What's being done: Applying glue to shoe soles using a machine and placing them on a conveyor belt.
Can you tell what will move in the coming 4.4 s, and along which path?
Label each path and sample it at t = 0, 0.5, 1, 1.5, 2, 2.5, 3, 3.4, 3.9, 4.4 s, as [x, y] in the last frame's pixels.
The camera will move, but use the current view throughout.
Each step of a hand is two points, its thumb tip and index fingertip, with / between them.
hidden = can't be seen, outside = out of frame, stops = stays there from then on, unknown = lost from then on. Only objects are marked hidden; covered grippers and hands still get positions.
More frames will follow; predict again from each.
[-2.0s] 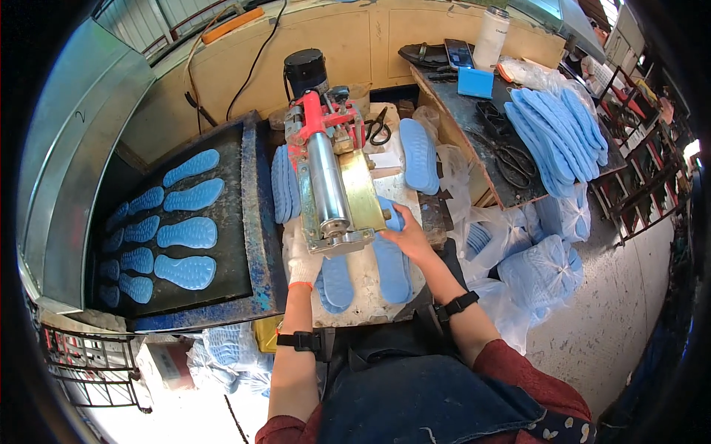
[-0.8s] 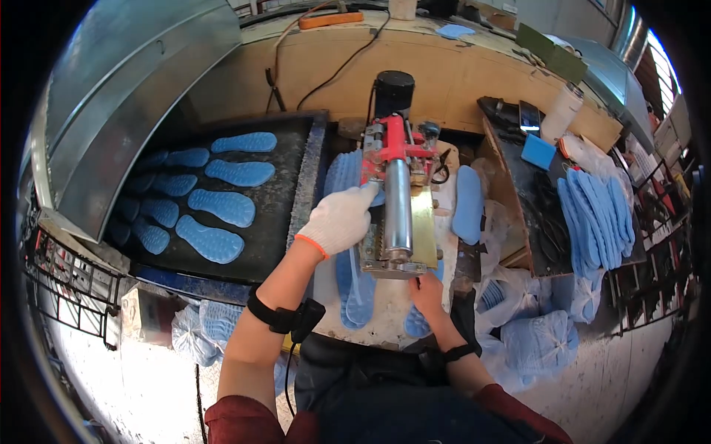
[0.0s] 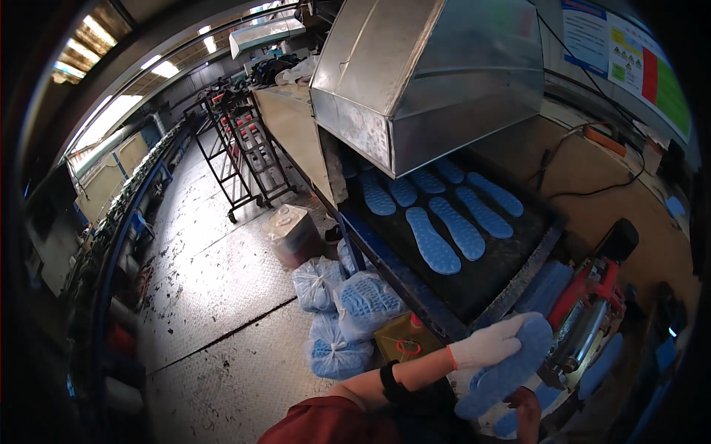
blue shoe sole: [508, 366] [579, 412] [596, 365] [574, 351] [558, 331] [511, 353] [488, 290] [497, 284] stops
blue shoe sole: [495, 375] [495, 375] [495, 375] [495, 375] [495, 375] [535, 385] [574, 391] [601, 350] [571, 341] [541, 333]
left hand: [515, 345]/[538, 312] [520, 356]/[537, 322] [520, 307]/[528, 288] [586, 281]/[591, 267] [544, 306]/[549, 296] [504, 307]/[523, 317] [468, 271]/[471, 266] [513, 277]/[513, 259] [578, 287]/[579, 270] [543, 302]/[549, 314]
right hand: [517, 407]/[515, 397] [580, 419]/[589, 407] [590, 394]/[604, 368] [592, 404]/[602, 393] [522, 385]/[531, 372] [516, 368]/[530, 356] [569, 395]/[582, 384] [595, 378]/[602, 354] [556, 399]/[570, 397] [528, 405]/[546, 406]

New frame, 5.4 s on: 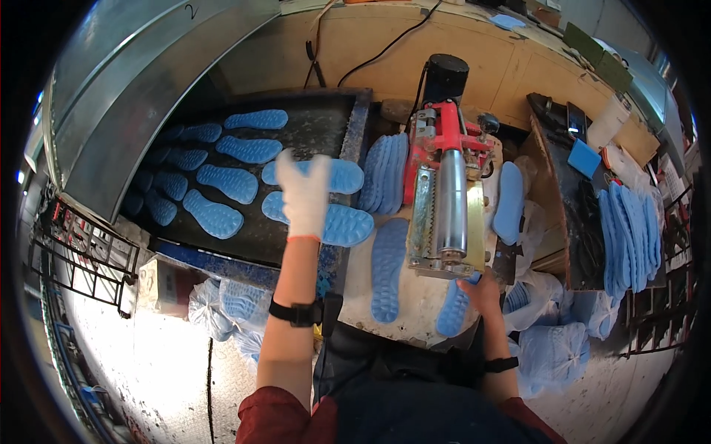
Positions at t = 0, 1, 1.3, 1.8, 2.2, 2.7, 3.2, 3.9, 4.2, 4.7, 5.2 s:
blue shoe sole: [455, 304] [478, 208] [433, 201] [382, 264] [336, 134] [328, 138] [318, 136] stops
blue shoe sole: [388, 270] [388, 270] [388, 270] [416, 291] [434, 305] [510, 242] [480, 200] [425, 202] [388, 240] [332, 117] [344, 118]
left hand: [329, 166]/[301, 157] [426, 187]/[418, 145] [399, 197]/[404, 175] [346, 212]/[385, 221] [307, 122]/[325, 116] [305, 111]/[308, 113] [396, 143]/[406, 119] [386, 186]/[395, 173] [370, 222]/[401, 226] [301, 96]/[317, 102] [318, 89]/[312, 94]
right hand: [463, 283]/[480, 270] [516, 257]/[517, 252] [439, 263]/[441, 249] [401, 265]/[412, 245] [459, 278]/[459, 267] [517, 250]/[523, 227] [505, 228]/[500, 203] [446, 262]/[452, 242] [440, 268]/[448, 250] [427, 267]/[433, 249] [421, 302]/[425, 285]

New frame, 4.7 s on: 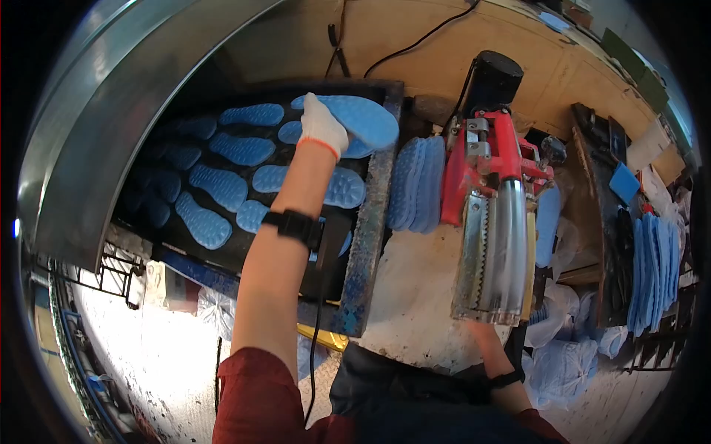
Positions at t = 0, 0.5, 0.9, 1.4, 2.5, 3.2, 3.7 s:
blue shoe sole: [353, 118] [366, 115] [369, 122] stops
stack of blue shoe soles: [537, 313] [537, 313] [537, 313] [537, 313] hidden [555, 331] [552, 355]
left hand: [316, 92]/[335, 97] [336, 82]/[328, 86] [326, 353]/[325, 305] [498, 307]/[515, 287] [476, 298]/[466, 287] [483, 297]/[495, 274] [537, 346]/[533, 342]
right hand: [450, 284]/[459, 265] [441, 318]/[446, 300] [452, 286]/[457, 271] [540, 325]/[540, 320] [540, 309]/[534, 314] [560, 332]/[562, 330] [530, 405]/[560, 383]

